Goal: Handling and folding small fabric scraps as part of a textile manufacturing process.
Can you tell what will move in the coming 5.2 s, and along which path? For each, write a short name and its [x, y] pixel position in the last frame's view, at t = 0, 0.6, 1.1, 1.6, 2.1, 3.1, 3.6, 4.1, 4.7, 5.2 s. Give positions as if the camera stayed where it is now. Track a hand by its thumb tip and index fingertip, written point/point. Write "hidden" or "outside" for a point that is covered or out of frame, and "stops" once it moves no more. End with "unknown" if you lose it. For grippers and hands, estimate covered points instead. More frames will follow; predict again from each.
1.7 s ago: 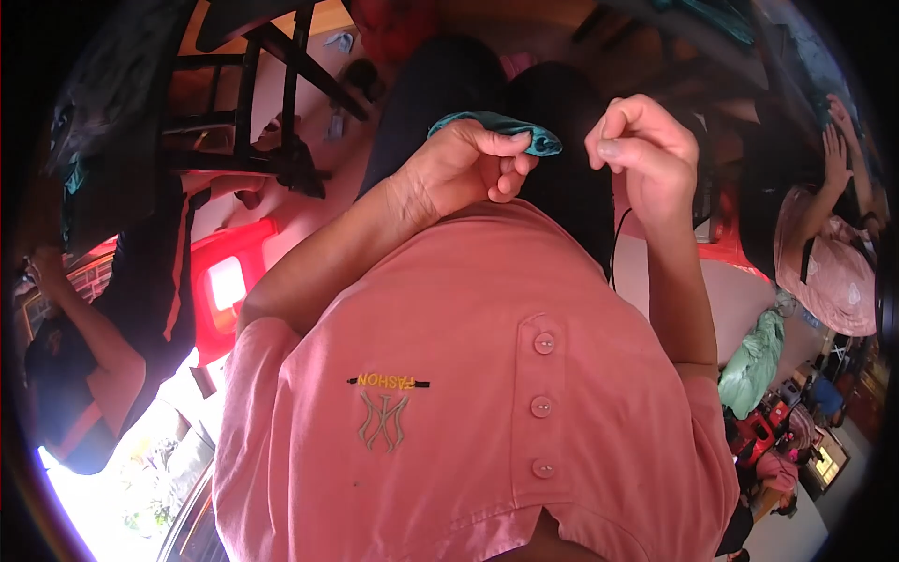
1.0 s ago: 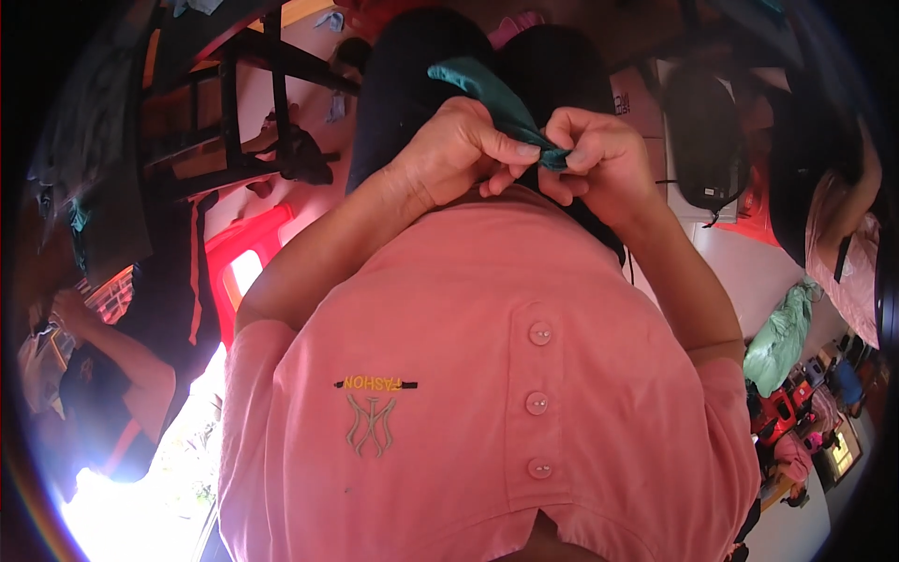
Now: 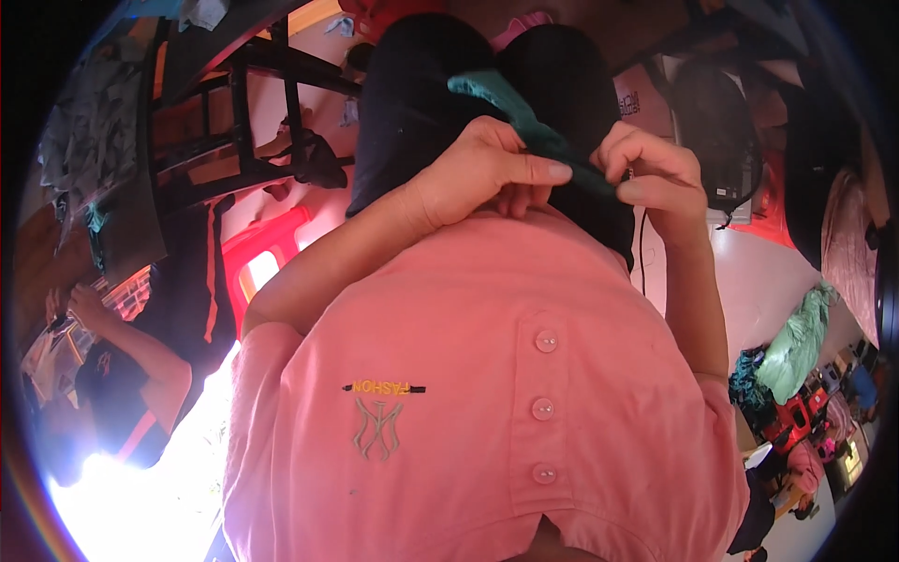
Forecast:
dark green velvet strip: [531, 129] [548, 98] [519, 82] [516, 96] [526, 183] [601, 91] [590, 103] [523, 110] [444, 131] [473, 109]
left hand: [567, 170]/[551, 189] [562, 167]/[563, 132] [519, 86]/[537, 95] [501, 87]/[527, 101] [501, 230]/[538, 203] [575, 87]/[585, 81] [557, 96]/[557, 67] [468, 103]/[470, 91] [398, 116]/[419, 103] [423, 137]/[439, 124]
right hand: [636, 174]/[617, 166] [577, 82]/[575, 86] [559, 90]/[546, 114] [521, 130]/[514, 116] [554, 216]/[561, 213] [592, 119]/[612, 118] [581, 128]/[601, 132] [534, 144]/[542, 132] [461, 127]/[464, 117] [504, 110]/[510, 92]

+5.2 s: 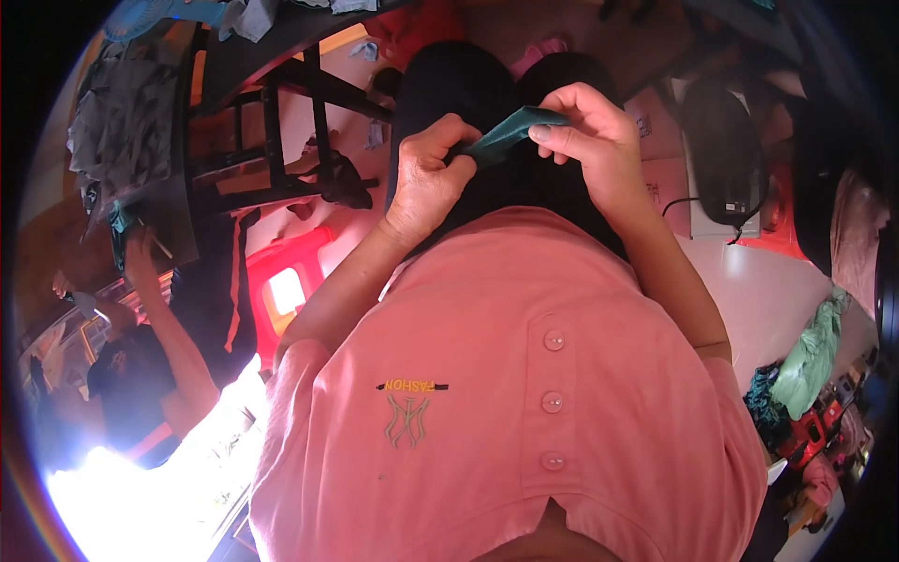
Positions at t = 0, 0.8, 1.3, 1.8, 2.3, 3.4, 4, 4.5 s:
dark green velvet strip: [506, 133] [546, 161] [552, 160] [629, 106] outside outside outside outside
left hand: [458, 158]/[473, 147] [533, 150]/[540, 137] [538, 140]/[552, 143] [553, 149]/[576, 143] outside outside outside unknown
right hand: [534, 135]/[539, 117] [578, 158]/[596, 152] [576, 161]/[591, 151] [685, 76]/[697, 79] outside outside outside outside

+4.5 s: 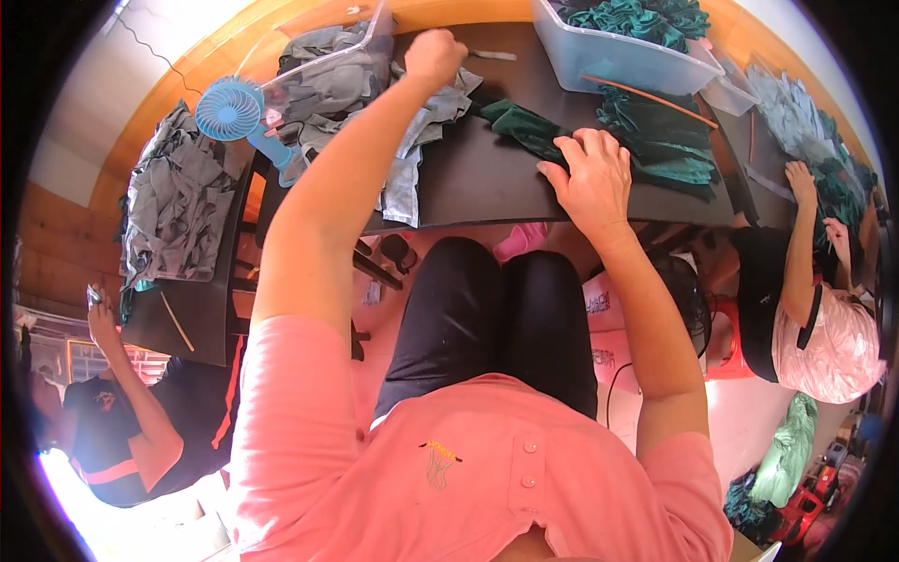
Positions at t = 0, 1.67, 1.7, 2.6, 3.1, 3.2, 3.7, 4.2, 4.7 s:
gray-backed green velvet strip: [472, 55] [449, 290] [449, 291] [480, 331] [485, 335] [484, 336] [490, 336] [487, 331] [502, 324]
left hand: [454, 49]/[449, 50] [445, 290]/[446, 290] [447, 292]/[448, 292] [475, 324]/[473, 325] [488, 348]/[485, 342] [487, 343]/[484, 338] [485, 331]/[487, 331] [484, 327]/[485, 326] [503, 332]/[497, 332]
right hand: [549, 164]/[564, 142] [456, 304]/[459, 295] [455, 308]/[457, 297] [496, 321]/[492, 327] [499, 337]/[492, 342] [501, 337]/[493, 341] [504, 336]/[498, 340] [498, 333]/[494, 335] [513, 322]/[509, 323]

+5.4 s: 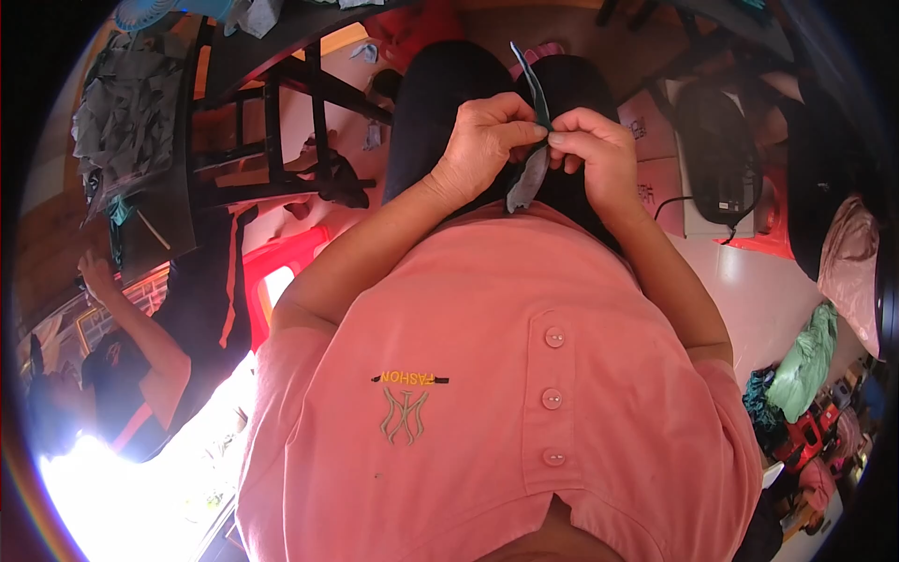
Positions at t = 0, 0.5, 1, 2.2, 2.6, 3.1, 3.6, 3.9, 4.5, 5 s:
gray-backed green velvet strip: [541, 129] [553, 115] [562, 120] [558, 135] [560, 151] [556, 152] [558, 137] [563, 142] [575, 156] [570, 151]
left hand: [539, 132]/[533, 135] [543, 116]/[546, 107] [543, 125]/[549, 115] [543, 127]/[556, 113] [552, 149]/[576, 137] [560, 149]/[578, 139] [546, 137]/[564, 123] [551, 140]/[567, 128] [568, 147]/[588, 141] [557, 146]/[580, 141]
right hand: [558, 133]/[552, 136] [566, 120]/[561, 121] [571, 133]/[568, 137] [579, 140]/[579, 138] [583, 154]/[583, 152] [574, 156]/[576, 151] [577, 139]/[578, 138] [581, 142]/[585, 140] [587, 162]/[591, 157] [583, 162]/[591, 159]

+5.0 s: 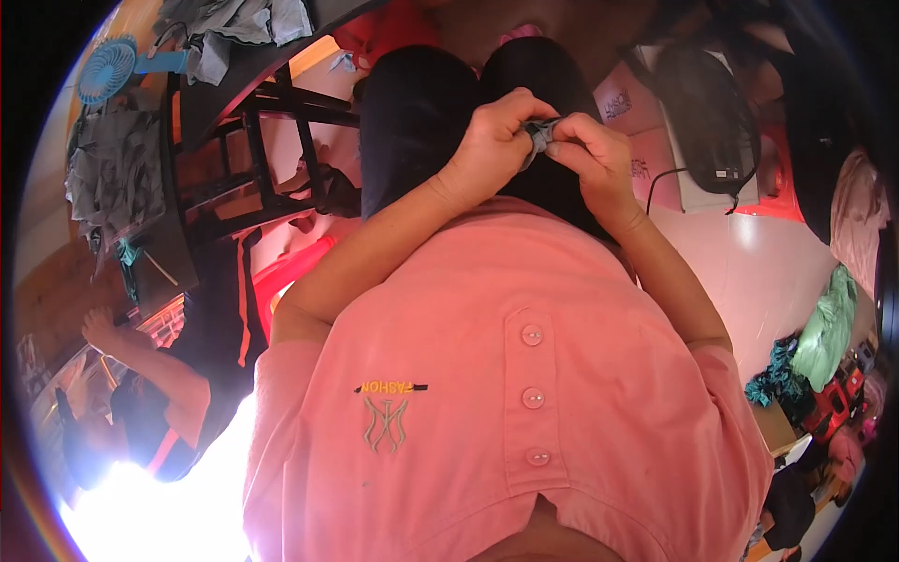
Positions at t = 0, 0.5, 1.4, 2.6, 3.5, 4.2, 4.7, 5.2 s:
gray-backed green velvet strip: [538, 138] [502, 117] [501, 120] [507, 117] [521, 161] [542, 146] [467, 108] [482, 123]
left hand: [524, 134]/[548, 125] [499, 104]/[514, 96] [493, 118]/[510, 101] [500, 115]/[515, 97] [504, 132]/[514, 128] [532, 139]/[540, 180] [438, 101]/[504, 165] [484, 117]/[529, 161]
right hand: [553, 147]/[561, 143] [585, 240]/[573, 219] [519, 113]/[523, 107] [512, 137]/[512, 96] [518, 131]/[513, 122] [464, 105]/[474, 103] [519, 88]/[510, 74] [552, 115]/[535, 101]

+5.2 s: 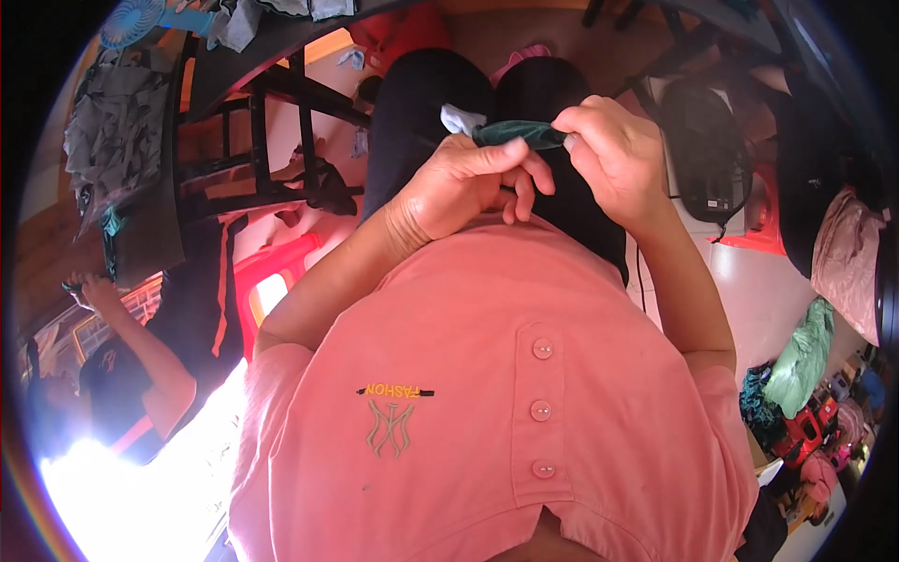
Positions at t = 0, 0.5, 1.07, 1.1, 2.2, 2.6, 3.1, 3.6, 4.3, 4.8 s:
gray-backed green velvet strip: [506, 132] [527, 140] [530, 156] [529, 158] [530, 129] [517, 121] [519, 107] [511, 113] [522, 133] [518, 142]
left hand: [511, 126]/[544, 175] [511, 129]/[536, 200] [506, 158]/[543, 226] [507, 166]/[542, 228] [509, 111]/[562, 152] [564, 167]/[560, 149] [557, 123]/[567, 151] [533, 116]/[548, 128] [533, 129]/[546, 138] [534, 137]/[547, 151]
right hand: [573, 134]/[560, 118] [550, 150]/[536, 129] [546, 162]/[537, 160] [546, 164]/[537, 162] [573, 133]/[572, 122] [582, 114]/[575, 123] [562, 135]/[568, 146] [579, 138]/[585, 129] [576, 151]/[573, 142] [568, 162]/[571, 155]

